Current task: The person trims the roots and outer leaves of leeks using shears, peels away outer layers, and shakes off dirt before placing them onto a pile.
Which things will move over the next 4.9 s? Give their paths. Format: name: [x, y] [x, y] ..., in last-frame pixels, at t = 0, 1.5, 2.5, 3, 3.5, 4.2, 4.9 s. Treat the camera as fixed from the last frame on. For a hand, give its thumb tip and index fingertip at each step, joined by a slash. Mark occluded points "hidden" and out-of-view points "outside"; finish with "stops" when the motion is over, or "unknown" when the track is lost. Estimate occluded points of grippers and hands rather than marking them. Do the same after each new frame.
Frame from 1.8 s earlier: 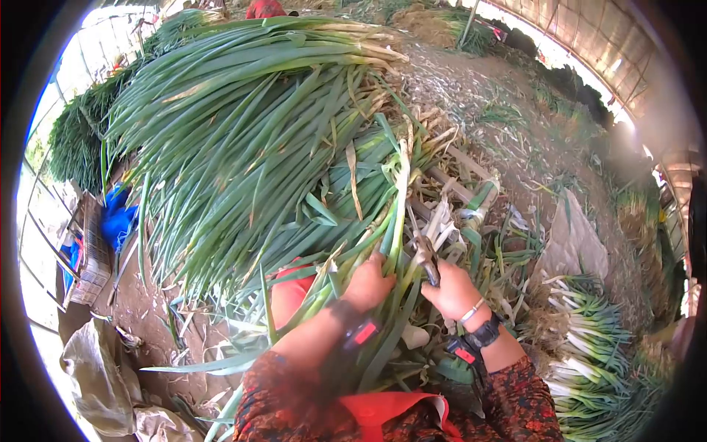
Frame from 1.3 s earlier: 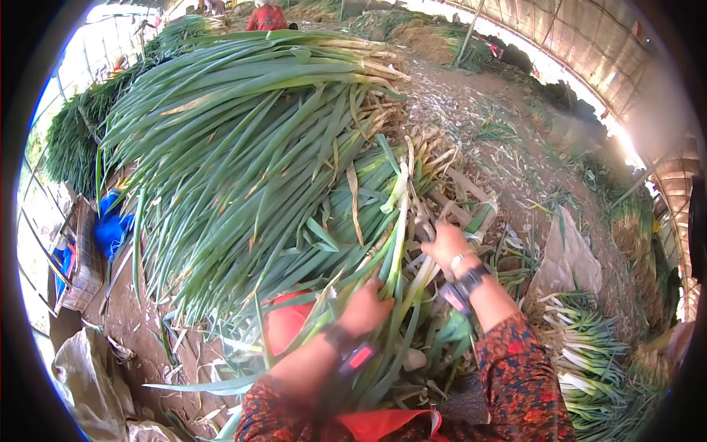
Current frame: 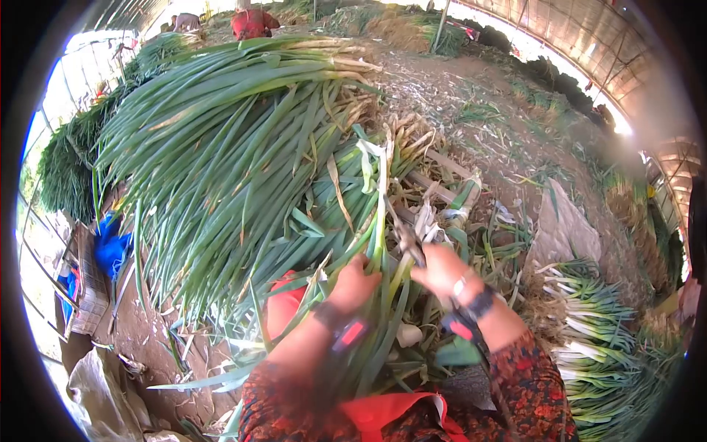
metal shears: [407, 238] [436, 292] hidden hidden hidden hidden hidden
bunch of leeks: [378, 238] [416, 255] [412, 224] [428, 233] [442, 242] [470, 285] [481, 236]
left hand: [378, 274]/[365, 263] [399, 286]/[395, 273] [386, 285]/[380, 268] unknown
right hand: [415, 272]/[418, 258] [429, 310]/[444, 302] [500, 290]/[478, 290] unknown

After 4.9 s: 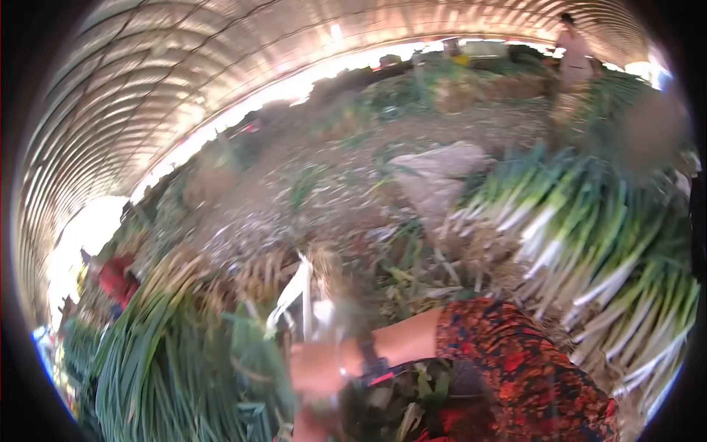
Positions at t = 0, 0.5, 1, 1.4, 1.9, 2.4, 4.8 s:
bunch of leeks: [314, 326] [310, 345] [306, 364] [334, 338] [347, 366] [339, 403] hidden

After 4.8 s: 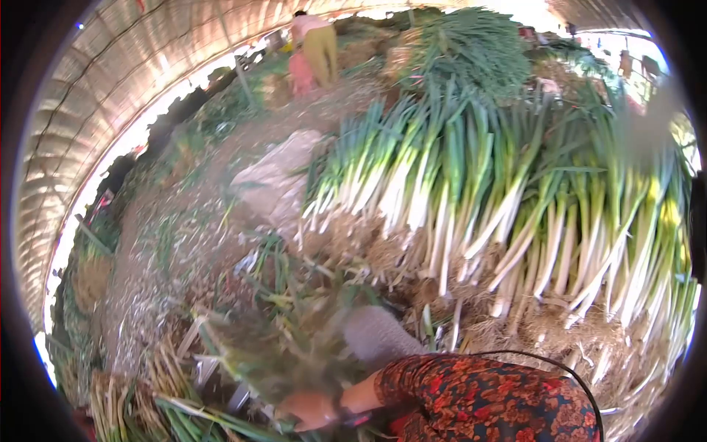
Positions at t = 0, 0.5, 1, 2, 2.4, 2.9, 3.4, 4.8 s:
metal shears: hidden hidden hidden outside outside [245, 418] [264, 426] hidden
bunch of leeks: hidden hidden hidden outside outside outside outside [164, 391]

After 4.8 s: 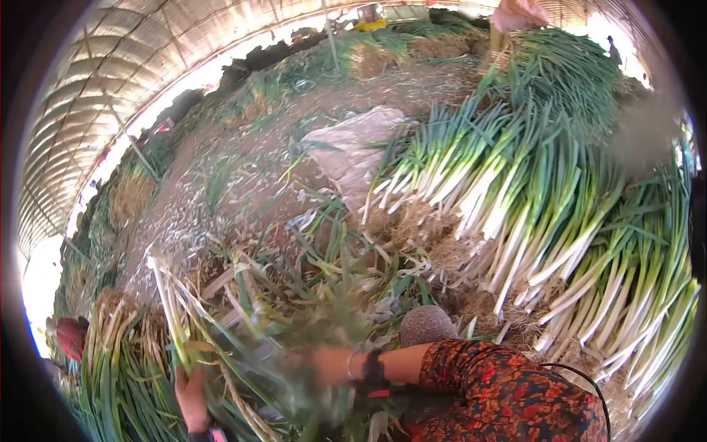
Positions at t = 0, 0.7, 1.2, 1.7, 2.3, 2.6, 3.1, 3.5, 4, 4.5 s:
metal shears: hidden hidden hidden [300, 404] [266, 386] [330, 440] [304, 422] [306, 414] outside [283, 435]
bunch of leeks: [182, 337] [236, 380] [272, 402] [283, 413] [281, 424] [291, 425] [286, 428] outside outside outside

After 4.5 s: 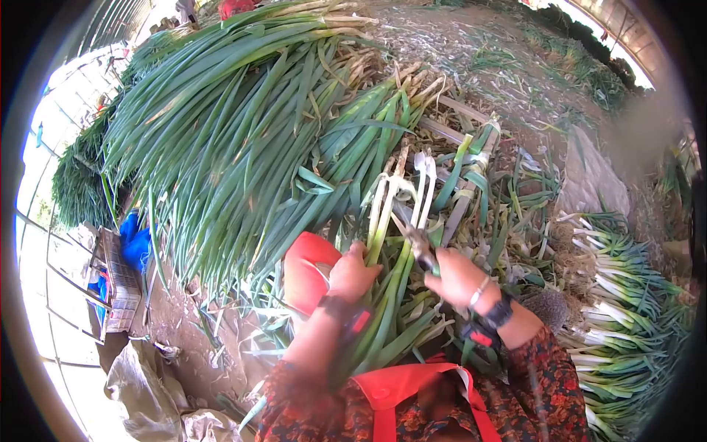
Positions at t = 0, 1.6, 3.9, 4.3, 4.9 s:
metal shears: [419, 243] [434, 206] hidden hidden [442, 297]
bunch of leeks: [387, 245] [392, 238] hidden hidden [404, 250]
right hand: [428, 277]/[440, 265] [429, 243]/[444, 237] unknown

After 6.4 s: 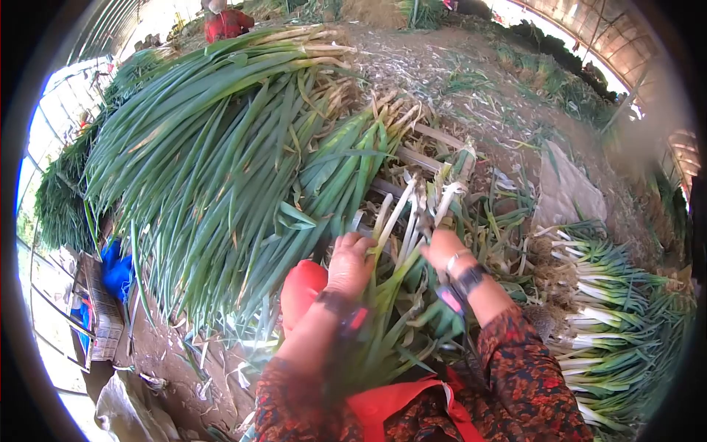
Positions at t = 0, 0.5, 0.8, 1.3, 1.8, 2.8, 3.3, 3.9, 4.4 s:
metal shears: [424, 219] [436, 239] [441, 241] [447, 280] [439, 256] hidden hidden hidden hidden
bunch of leeks: [392, 260] [399, 260] [408, 248] [406, 250] [381, 256] [391, 320] [382, 333] [384, 340] [386, 344]
left hand: [371, 257]/[372, 241] [379, 253]/[372, 247] [415, 280]/[387, 254] [406, 282]/[396, 267] [383, 294]/[369, 270] [359, 360]/[351, 341] [336, 364]/[339, 346] [338, 361]/[341, 352] [335, 355]/[345, 344]
right hand: [421, 251]/[433, 249] [428, 265]/[442, 262] [435, 270]/[448, 264] [448, 308]/[461, 298] [437, 266]/[451, 257] [511, 216]/[516, 222] [523, 240]/[524, 235] [514, 250]/[515, 249] [453, 296]/[463, 295]

